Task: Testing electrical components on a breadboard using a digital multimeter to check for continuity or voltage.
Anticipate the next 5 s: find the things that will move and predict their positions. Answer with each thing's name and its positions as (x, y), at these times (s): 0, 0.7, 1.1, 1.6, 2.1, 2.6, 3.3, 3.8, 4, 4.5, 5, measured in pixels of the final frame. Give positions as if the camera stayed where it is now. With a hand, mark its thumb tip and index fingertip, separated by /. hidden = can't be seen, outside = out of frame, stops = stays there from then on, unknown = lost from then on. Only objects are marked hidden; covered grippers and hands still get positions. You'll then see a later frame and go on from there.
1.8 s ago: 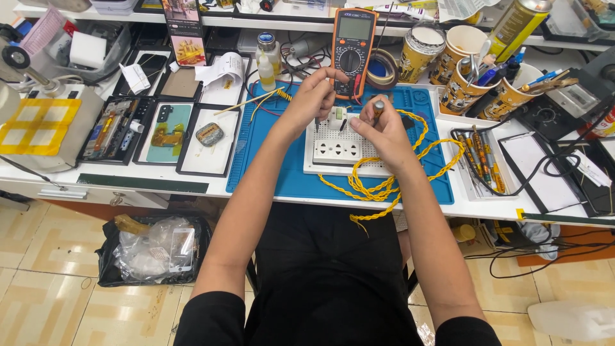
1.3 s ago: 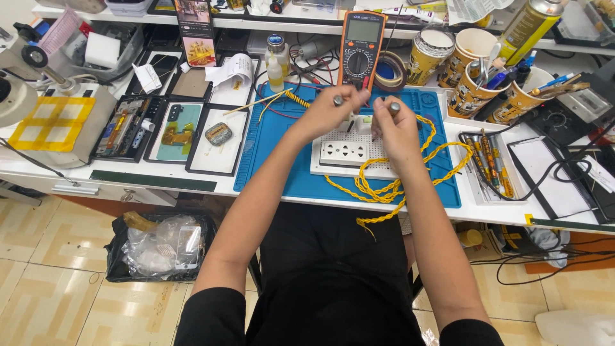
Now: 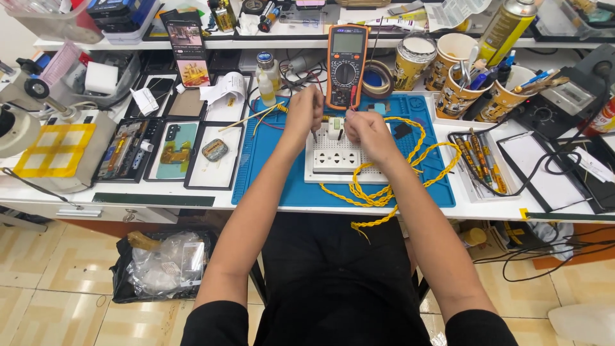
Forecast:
grey metal precision screwdriver: (314, 131) (312, 131) (313, 132) (314, 134) (316, 135) hidden hidden (324, 126) (324, 126) (326, 126) (319, 118)
left hand: (315, 87)/(322, 105) (312, 85)/(320, 101) (351, 110)/(342, 142) (356, 119)/(349, 144) (331, 89)/(338, 115) (341, 93)/(344, 131) (331, 79)/(330, 117) (337, 103)/(323, 109) (338, 117)/(328, 121) (333, 88)/(353, 106) (341, 93)/(336, 117)
right hand: (344, 110)/(358, 136) (348, 134)/(358, 148) (374, 101)/(386, 121) (388, 93)/(395, 119) (386, 93)/(392, 120) (380, 96)/(384, 122) (360, 110)/(374, 132) (389, 93)/(390, 120) (390, 93)/(391, 121) (390, 92)/(390, 120) (377, 97)/(382, 125)

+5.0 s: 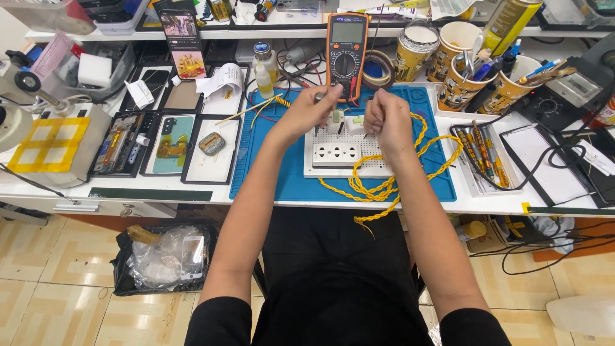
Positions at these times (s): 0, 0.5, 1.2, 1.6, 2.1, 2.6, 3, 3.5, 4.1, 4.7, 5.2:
grey metal precision screwdriver: (318, 111) hidden hidden hidden hidden hidden hidden (316, 119) (314, 122) (312, 126) hidden
screwdriver with amber-taped handle: (372, 125) (371, 108) (373, 112) (371, 113) (363, 117) (369, 113) (374, 110) (368, 111) (375, 108) (379, 109) (381, 108)
left hand: (341, 86)/(336, 110) (337, 81)/(338, 123) (337, 93)/(334, 120) (336, 94)/(332, 121) (335, 96)/(333, 121) (340, 109)/(335, 129) (339, 111)/(331, 128) (293, 62)/(317, 88) (339, 80)/(357, 111) (300, 74)/(310, 100) (338, 82)/(334, 117)
right hand: (378, 90)/(382, 119) (362, 89)/(358, 110) (370, 115)/(397, 72) (383, 109)/(376, 82) (364, 121)/(359, 95) (362, 114)/(364, 92) (369, 111)/(377, 87) (364, 115)/(368, 92) (370, 110)/(376, 87) (374, 110)/(382, 87) (378, 108)/(387, 83)

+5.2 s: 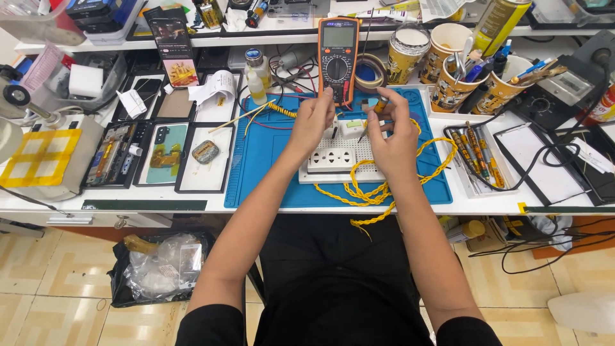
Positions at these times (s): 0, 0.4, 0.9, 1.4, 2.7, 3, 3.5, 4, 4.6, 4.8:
screwdriver with amber-taped handle: (375, 113) (376, 114) (368, 113) (369, 112) (351, 126) stops
left hand: (331, 88)/(328, 123) (346, 99)/(337, 133) (308, 84)/(310, 109) (316, 84)/(315, 113) (308, 82)/(312, 112) (301, 80)/(307, 109) (326, 85)/(322, 120) (342, 99)/(336, 129) (342, 92)/(333, 127) (343, 93)/(334, 127)
right hand: (372, 113)/(380, 88) (372, 114)/(381, 88) (384, 89)/(361, 114) (376, 90)/(365, 119) (356, 129)/(353, 129) (358, 127)/(356, 126) (356, 126)/(356, 127) (358, 128)/(355, 129) (358, 117)/(356, 115) (358, 116)/(356, 116)

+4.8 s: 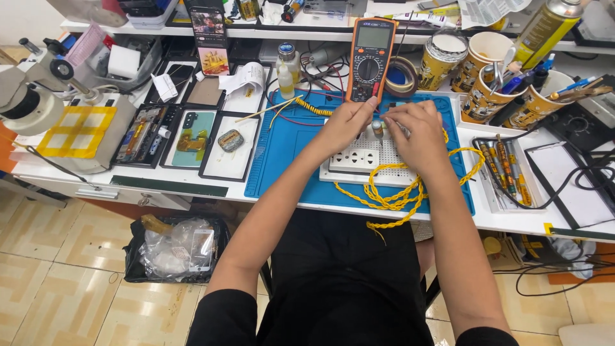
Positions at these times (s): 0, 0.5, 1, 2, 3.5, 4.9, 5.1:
left hand: (375, 95)/(362, 129) (373, 95)/(361, 129) (358, 84)/(352, 117) (376, 102)/(352, 131) (367, 111)/(343, 135) (339, 78)/(336, 105) (335, 78)/(338, 103)
right hand: (386, 120)/(384, 119) (381, 131)/(378, 132) (380, 129)/(377, 129) (379, 132)/(377, 134) (382, 128)/(380, 129) (376, 134)/(385, 93) (370, 140)/(368, 105)

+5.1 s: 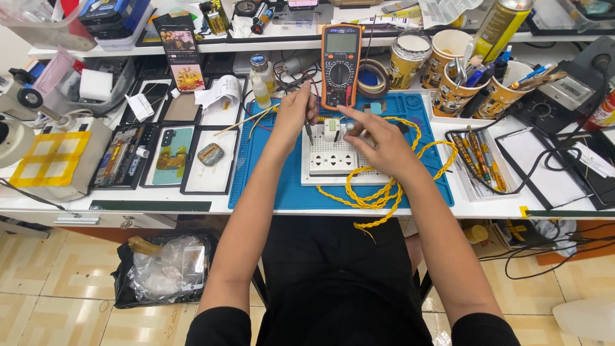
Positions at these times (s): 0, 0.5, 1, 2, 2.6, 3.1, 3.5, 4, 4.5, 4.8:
screwdriver with amber-taped handle: (351, 131) (366, 117) (362, 122) (361, 121) (362, 118) (365, 117) (364, 114) (367, 112) (350, 115) (347, 116)
left hand: (309, 82)/(313, 107) (338, 107)/(330, 137) (327, 96)/(317, 125) (331, 101)/(342, 114) (329, 102)/(325, 105) (321, 103)/(317, 100) (334, 136)/(335, 127) (333, 121)/(328, 119) stops
right hand: (347, 141)/(342, 107) (366, 118)/(365, 94) (362, 119)/(355, 103) (365, 116)/(361, 100) (359, 128)/(358, 97) (366, 124)/(364, 92) (362, 128)/(365, 90) (385, 121)/(371, 110) (379, 130)/(361, 127) (355, 130)/(360, 87)

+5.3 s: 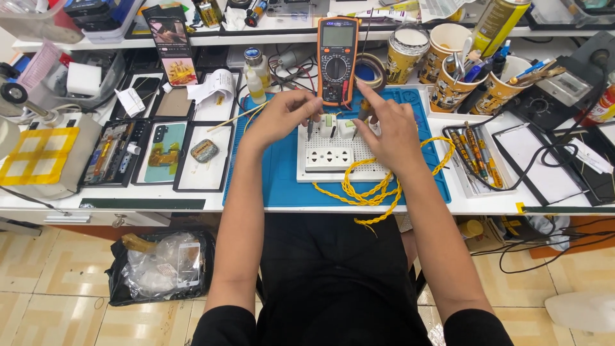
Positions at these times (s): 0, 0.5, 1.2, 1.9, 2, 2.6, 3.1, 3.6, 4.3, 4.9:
screwdriver with amber-taped handle: (362, 114) (357, 117) (362, 113) (360, 114) (358, 119) (343, 128) (344, 128) (344, 128) (341, 132) (354, 119)
left hand: (324, 99)/(326, 110) (335, 121)/(333, 126) (334, 115)/(333, 123) (321, 94)/(324, 106) (315, 91)/(319, 105) (308, 88)/(312, 106) (309, 90)/(315, 104) (309, 89)/(315, 105) (319, 97)/(324, 106) (325, 103)/(329, 104)
right hand: (359, 120)/(362, 82) (353, 125)/(355, 94) (357, 119)/(364, 87) (361, 115)/(361, 93) (358, 120)/(355, 100) (356, 148)/(356, 146) (349, 122)/(349, 123) (355, 118)/(355, 122) (349, 143)/(350, 103) (354, 123)/(351, 99)

